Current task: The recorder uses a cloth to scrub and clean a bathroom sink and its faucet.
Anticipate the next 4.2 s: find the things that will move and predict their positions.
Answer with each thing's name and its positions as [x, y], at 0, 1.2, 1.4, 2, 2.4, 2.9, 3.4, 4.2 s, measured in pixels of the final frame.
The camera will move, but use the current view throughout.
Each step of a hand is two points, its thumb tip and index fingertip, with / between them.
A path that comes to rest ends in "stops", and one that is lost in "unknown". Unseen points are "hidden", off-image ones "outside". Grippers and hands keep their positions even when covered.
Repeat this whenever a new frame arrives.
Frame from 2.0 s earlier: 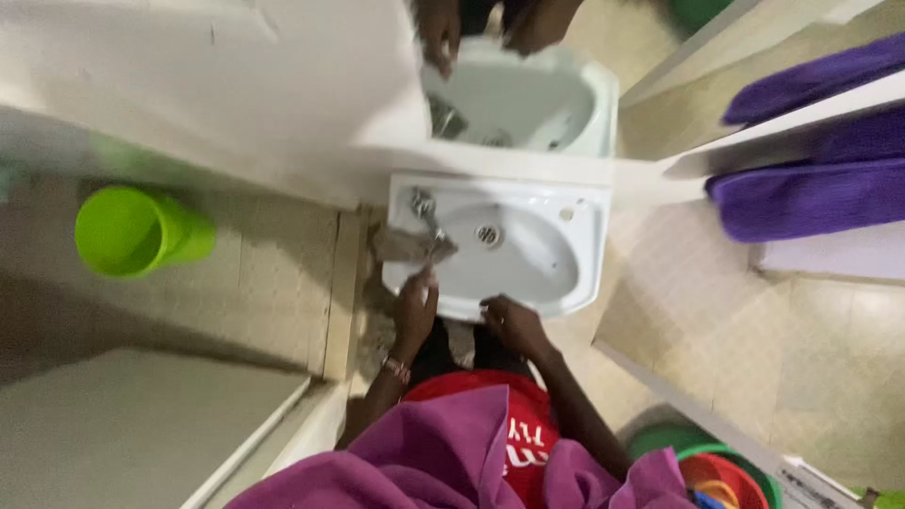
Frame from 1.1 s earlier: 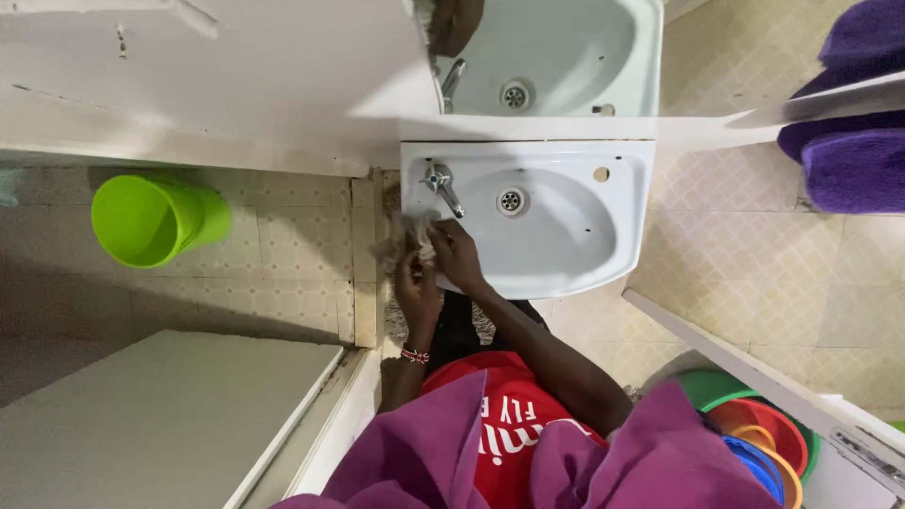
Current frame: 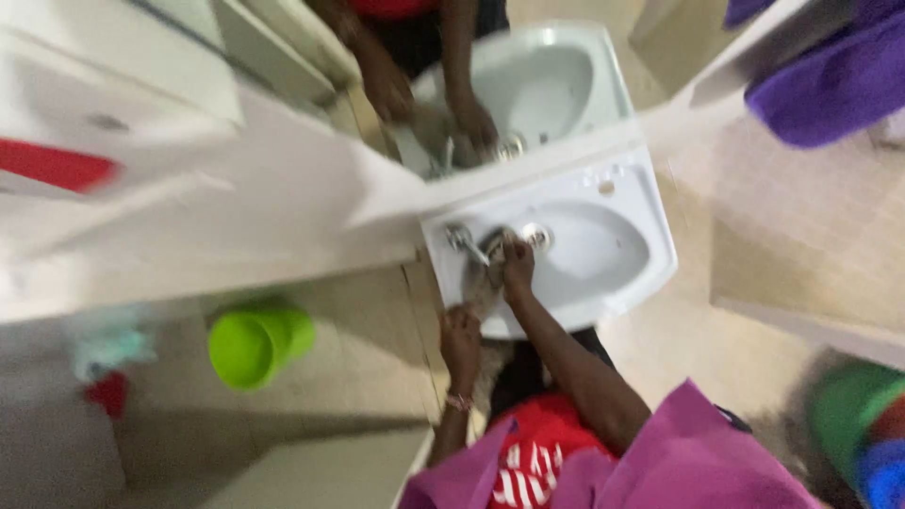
beige cleaning cloth: [488, 276] [540, 285] [607, 281] [625, 223] [539, 237] [473, 299] [496, 253] [476, 260]
chrome cross-shaped tap handle: [452, 236] [452, 236] [452, 236] [452, 236] [452, 236] [452, 236] [431, 238] [437, 237]
left hand: [472, 316]/[468, 306] [523, 272]/[516, 260] [523, 278]/[517, 265] [524, 305]/[519, 293] [515, 316]/[508, 304] [437, 301]/[426, 282] [440, 247]/[427, 257] [436, 235]/[444, 252]
right hand: [502, 243]/[499, 249] [545, 322]/[542, 293] [632, 293]/[616, 279] [627, 238]/[624, 225] [556, 242]/[554, 230] [462, 332]/[454, 317] [492, 270]/[498, 264] [463, 279]/[477, 269]

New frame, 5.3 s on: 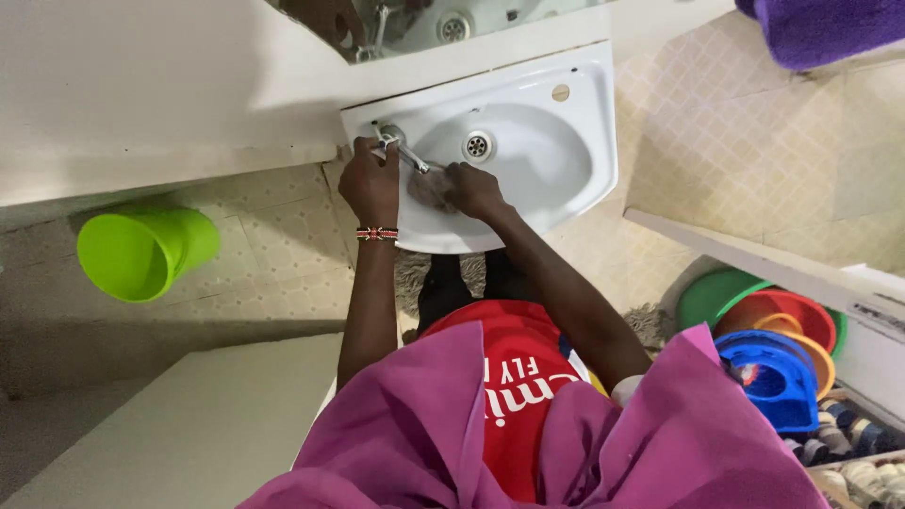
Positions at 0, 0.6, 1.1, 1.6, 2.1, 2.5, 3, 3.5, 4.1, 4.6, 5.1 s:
beige cleaning cloth: [431, 187] [434, 187] [434, 185] [472, 185] [448, 177] [478, 156] [468, 198] [468, 202] [485, 167] [484, 165] [492, 180]
left hand: [393, 143]/[375, 140] [387, 147]/[374, 129] [388, 154]/[383, 138] [466, 159]/[473, 162] [457, 156]/[471, 161] [448, 156]/[462, 161] [419, 188]/[424, 185] [460, 227]/[461, 220] [414, 207]/[405, 207] [449, 213]/[447, 202] [433, 238]/[440, 227]
right hand: [445, 191]/[446, 172] [457, 200]/[451, 176] [452, 192]/[448, 175] [469, 189]/[477, 165] [432, 204]/[443, 177] [461, 170]/[464, 163] [497, 185]/[497, 181] [461, 226]/[465, 207] [542, 175]/[541, 164] [496, 191]/[490, 187] [550, 214]/[549, 207]

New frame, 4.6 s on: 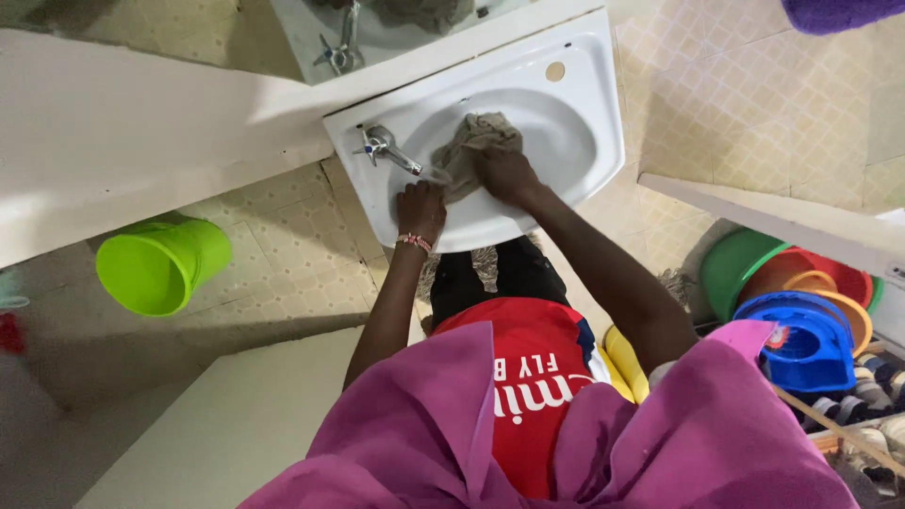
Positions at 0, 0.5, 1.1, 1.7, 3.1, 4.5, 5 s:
beige cleaning cloth: [471, 146] [477, 163] [478, 199] [471, 170] [463, 162] [464, 197] [471, 203]
left hand: [441, 200]/[438, 189] [423, 229]/[429, 218] [412, 255]/[412, 245] [440, 219]/[428, 204] [401, 204]/[400, 196] [480, 211]/[475, 218] [469, 208]/[458, 195]
right hand: [485, 172]/[480, 168] [540, 191]/[539, 184] [578, 192]/[581, 178] [515, 167]/[513, 155] [507, 136]/[513, 128] [470, 191]/[458, 175] [484, 211]/[472, 189]

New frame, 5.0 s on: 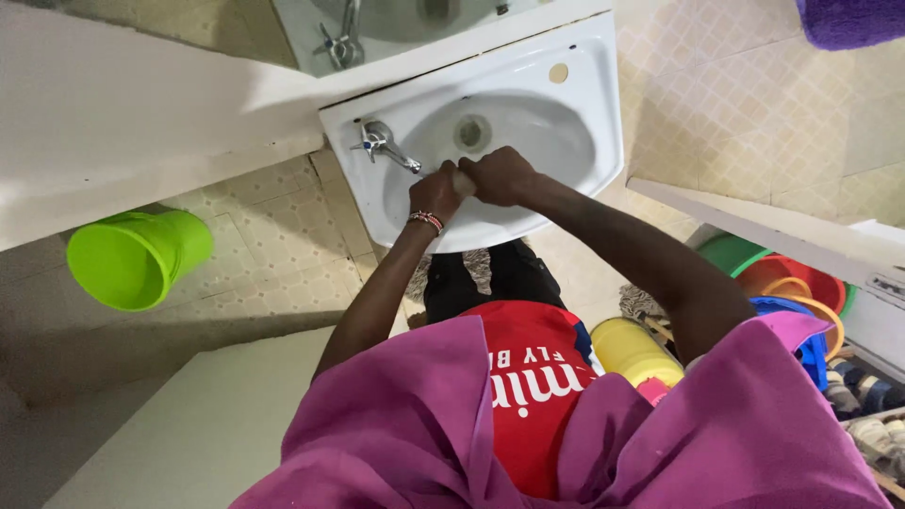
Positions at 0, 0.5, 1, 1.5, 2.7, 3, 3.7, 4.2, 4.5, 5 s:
beige cleaning cloth: [462, 182] [467, 189] [461, 172] [441, 181] [457, 168] [428, 165] [440, 137] stops
left hand: [461, 188]/[449, 175] [457, 177]/[454, 169] [461, 194]/[445, 169] [409, 154]/[423, 151] [448, 163]/[451, 154] [403, 163]/[400, 158] [409, 150]/[417, 140] [433, 169]/[411, 149] [438, 168]/[417, 152] [414, 166]/[422, 169]
right hand: [476, 189]/[465, 167] [467, 212]/[464, 207] [481, 174]/[479, 157] [464, 184]/[463, 190] [467, 169]/[469, 160] [512, 136]/[519, 133] [446, 156]/[450, 150] [485, 127]/[480, 123] [492, 124]/[491, 124] [455, 138]/[452, 119]

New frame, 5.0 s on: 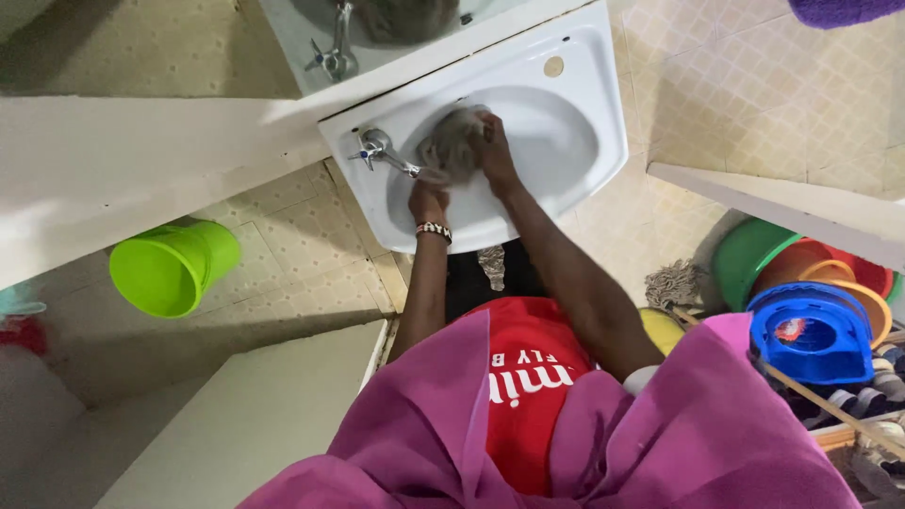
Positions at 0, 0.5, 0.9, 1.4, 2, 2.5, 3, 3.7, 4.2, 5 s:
beige cleaning cloth: [454, 144] [432, 173] [459, 167] [433, 183] [466, 174] [489, 152] [440, 172] [408, 172] [468, 222] [591, 123]
left hand: [424, 171]/[433, 173] [428, 143]/[448, 142] [443, 151]/[444, 143] [439, 145]/[441, 141] [435, 160]/[445, 164] [397, 174]/[398, 171] [396, 209]/[379, 199] [404, 212]/[398, 201] [404, 207]/[395, 203] [404, 208]/[390, 203]
right hand: [463, 144]/[459, 124] [428, 194]/[427, 181] [479, 139]/[466, 142] [425, 193]/[434, 169] [482, 128]/[490, 129] [548, 130]/[549, 127] [441, 177]/[460, 146] [425, 176]/[425, 160] [468, 244]/[471, 228] [604, 140]/[600, 112]

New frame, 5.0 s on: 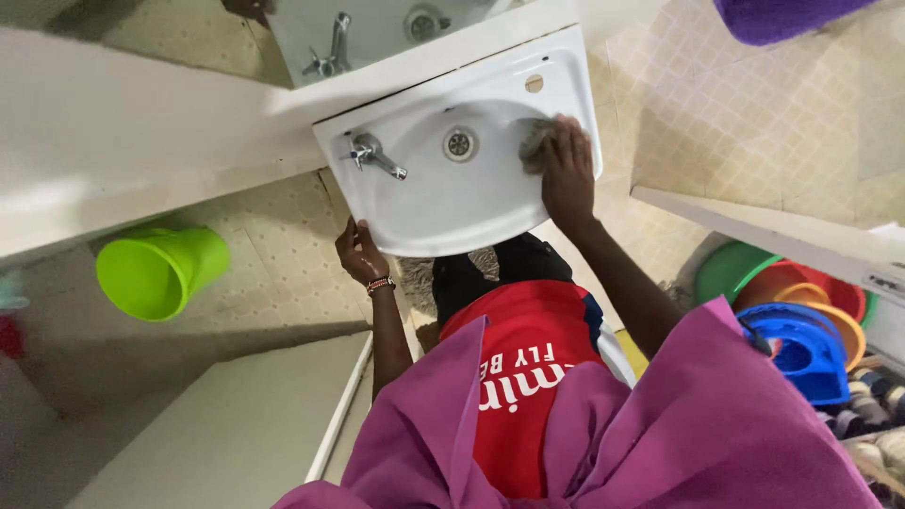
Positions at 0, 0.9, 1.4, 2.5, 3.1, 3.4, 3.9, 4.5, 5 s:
beige cleaning cloth: [539, 144] [430, 131] [394, 145] [398, 135] [404, 88] [448, 96] [465, 128] [476, 100] [448, 129]
chrome cross-shaped tap handle: [358, 153] [358, 153] [319, 123] [324, 118] [324, 126] [318, 132] [315, 137] [319, 120] [310, 133]
left hand: [362, 221]/[351, 217] [338, 166]/[319, 151] [306, 130]/[322, 113] [316, 145]/[336, 123] [313, 139]/[316, 110] [302, 151]/[317, 125] [305, 151]/[310, 125] [316, 151]/[319, 112] [349, 192]/[347, 170]
right hand: [551, 161]/[547, 134] [406, 144]/[410, 125] [382, 167]/[391, 149] [372, 103]/[384, 110] [399, 66]/[420, 62] [474, 64]/[478, 65] [510, 125]/[515, 128] [516, 62]/[522, 66] [473, 126]/[476, 132]

